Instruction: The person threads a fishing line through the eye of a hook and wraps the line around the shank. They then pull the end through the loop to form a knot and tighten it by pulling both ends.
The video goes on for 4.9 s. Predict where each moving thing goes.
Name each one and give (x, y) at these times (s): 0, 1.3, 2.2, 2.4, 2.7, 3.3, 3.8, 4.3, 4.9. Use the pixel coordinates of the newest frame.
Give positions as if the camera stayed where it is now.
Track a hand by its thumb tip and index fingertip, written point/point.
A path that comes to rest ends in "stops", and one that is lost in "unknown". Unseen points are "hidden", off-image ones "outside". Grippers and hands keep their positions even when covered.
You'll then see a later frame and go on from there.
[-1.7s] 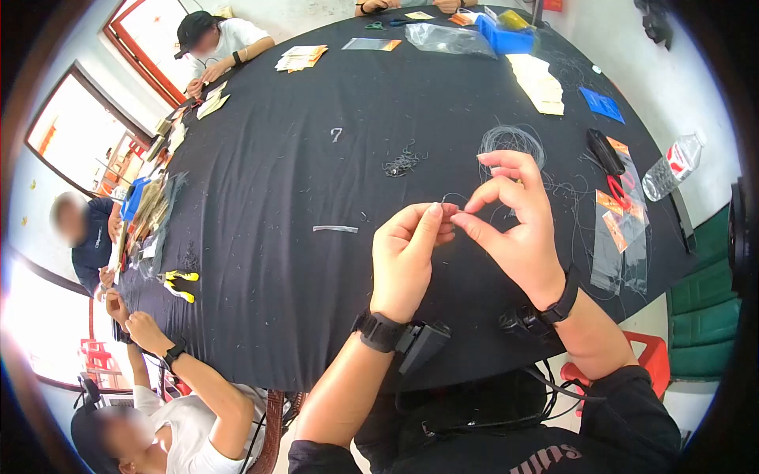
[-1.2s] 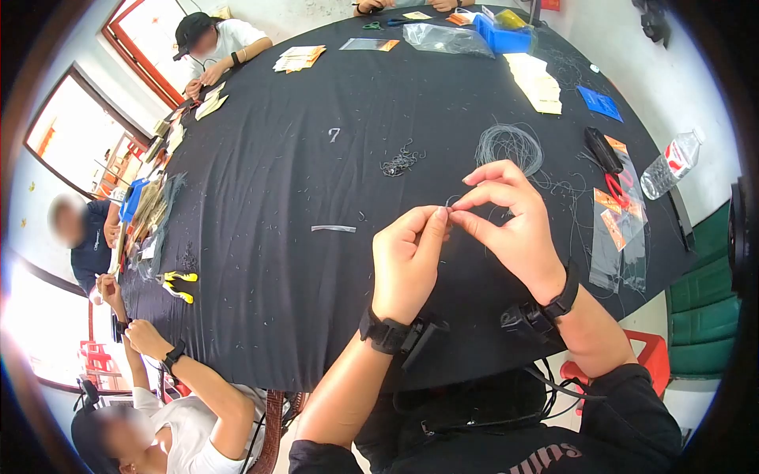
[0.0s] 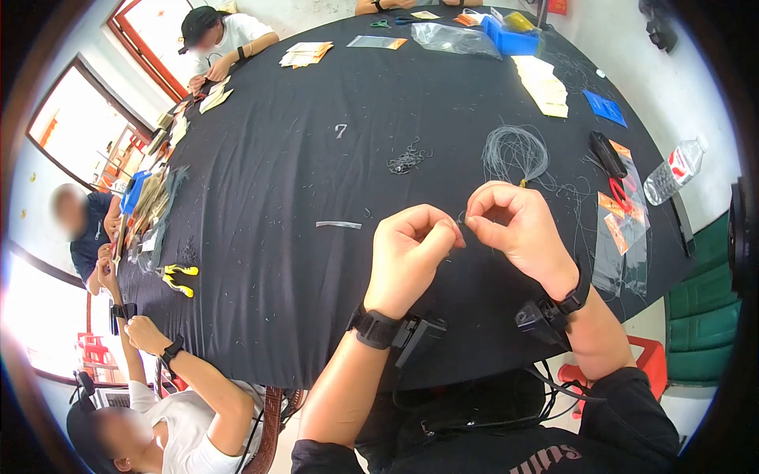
thin fishing line strand: (460, 220) (465, 223) (469, 231) (465, 232) (457, 217) (472, 241) (473, 242) (473, 241) (476, 236)
small dark fishing hook: (457, 225) (457, 226) (457, 235) (452, 234) (442, 216) (456, 222) (456, 225) (454, 225) (458, 219)
left hand: (442, 222)/(455, 237) (448, 220)/(456, 238) (444, 229)/(450, 244) (440, 227)/(447, 240) (434, 209)/(437, 232) (448, 216)/(451, 240) (449, 220)/(452, 242) (452, 220)/(455, 243) (455, 216)/(463, 237)
right hand: (466, 222)/(471, 220) (480, 203)/(481, 222) (483, 209)/(512, 231) (476, 218)/(508, 232) (474, 207)/(482, 207) (468, 223)/(470, 217) (470, 222)/(471, 220) (472, 223)/(469, 221) (474, 217)/(471, 215)

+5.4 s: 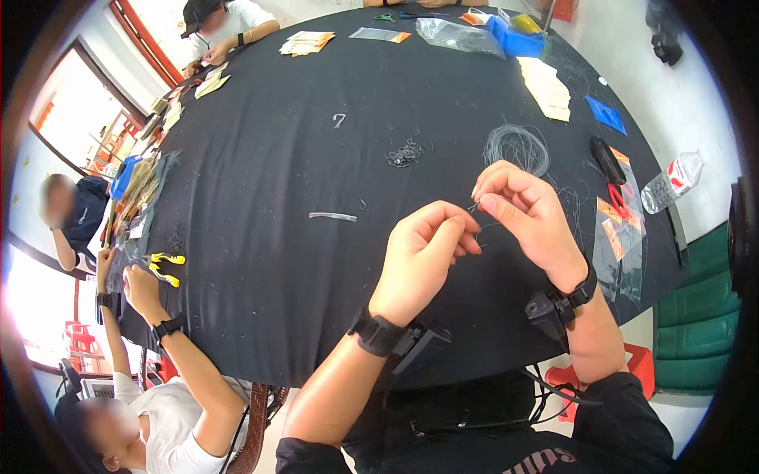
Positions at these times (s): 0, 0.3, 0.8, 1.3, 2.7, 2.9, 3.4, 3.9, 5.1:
thin fishing line strand: (485, 226) (482, 225) (409, 207) (345, 230) (365, 226) stops
left hand: (457, 217)/(473, 226) (465, 221)/(469, 219) (343, 227)/(346, 234) (293, 265)/(289, 290) (676, 363)/(675, 360) (676, 348)/(672, 348) (522, 199)/(514, 189) (529, 182)/(522, 179) (532, 172)/(520, 170)
right hand: (485, 199)/(479, 200) (482, 200)/(478, 203) (493, 185)/(489, 180) outside unknown

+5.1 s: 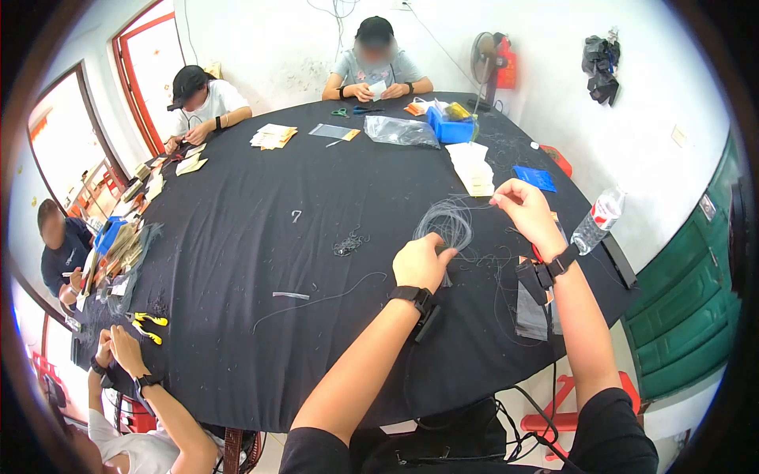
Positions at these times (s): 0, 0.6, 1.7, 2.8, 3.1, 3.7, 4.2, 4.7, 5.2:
thin fishing line strand: (474, 207) (460, 228) (402, 260) (420, 261) (458, 238) (492, 236) (371, 383) (352, 434) (361, 418)
left hand: (449, 248)/(440, 248) (444, 230)/(441, 234) (387, 270)/(383, 278) (407, 278)/(406, 280) (421, 293)/(414, 292) (453, 301)/(407, 243) (396, 377)/(419, 334) (318, 468)/outside outside
right hand: (496, 198)/(496, 199) (478, 233)/(476, 229) (483, 232)/(482, 229) (432, 246)/(435, 247) (500, 159)/(494, 156) (530, 203)/(523, 196) (424, 408)/(406, 387) (467, 469)/(468, 456) (480, 472)/(482, 466)

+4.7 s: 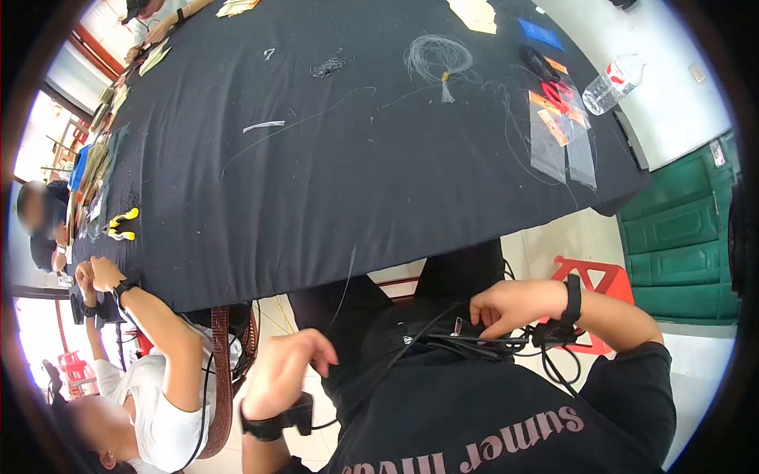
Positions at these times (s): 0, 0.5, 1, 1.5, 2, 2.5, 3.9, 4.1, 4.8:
thin fishing line strand: (345, 288) (355, 258) (369, 214) (390, 153) (342, 151) (348, 155) (369, 161) (368, 159) (356, 148)
small dark fishing hook: hidden hidden hidden hidden hidden (349, 54) (353, 94) stops
left hand: (306, 341)/(328, 362) (393, 346)/(379, 358) (509, 326)/(496, 322) (379, 39)/(435, 74) (311, 72)/(346, 88) (312, 76)/(340, 83) (337, 90)/(356, 138) (336, 87)/(358, 139) (345, 85)/(366, 107)
right hand: (484, 338)/(483, 322) (498, 344)/(499, 336) (526, 398)/(520, 392) (639, 180)/(632, 182) (354, 56)/(365, 50) (349, 50)/(357, 51) (363, 92)/(366, 97) (364, 95)/(364, 98) (368, 96)/(368, 91)

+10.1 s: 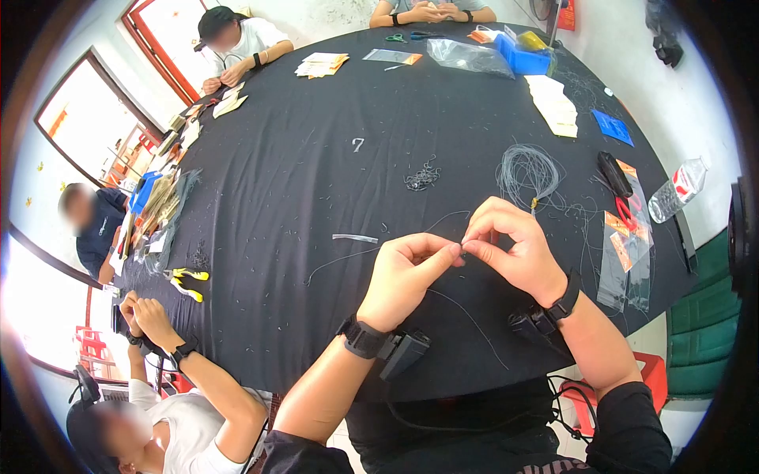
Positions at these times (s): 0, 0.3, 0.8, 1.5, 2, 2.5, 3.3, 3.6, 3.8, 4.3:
thin fishing line strand: (446, 296) (446, 297) (446, 297) (443, 293) (433, 268) (481, 275) (485, 285) (490, 327) (439, 285) (463, 239)
small dark fishing hook: (461, 248) (462, 245) (463, 247) (445, 231) (446, 231) (467, 248) (456, 239) (452, 233) (438, 224) (429, 219)
left hand: (454, 248)/(459, 251) (453, 246)/(459, 246) (455, 248)/(458, 250) (434, 230)/(441, 236) (433, 232)/(441, 242) (456, 251)/(460, 253) (446, 239)/(450, 242) (439, 236)/(445, 240) (428, 229)/(435, 232) (420, 224)/(429, 227)
right hand: (467, 247)/(471, 242) (470, 244)/(472, 242) (468, 245)/(473, 242) (461, 264)/(455, 254) (439, 321)/(425, 307) (475, 251)/(476, 242) (466, 260)/(463, 251) (450, 302)/(437, 289) (469, 305)/(452, 302) (529, 215)/(512, 206)

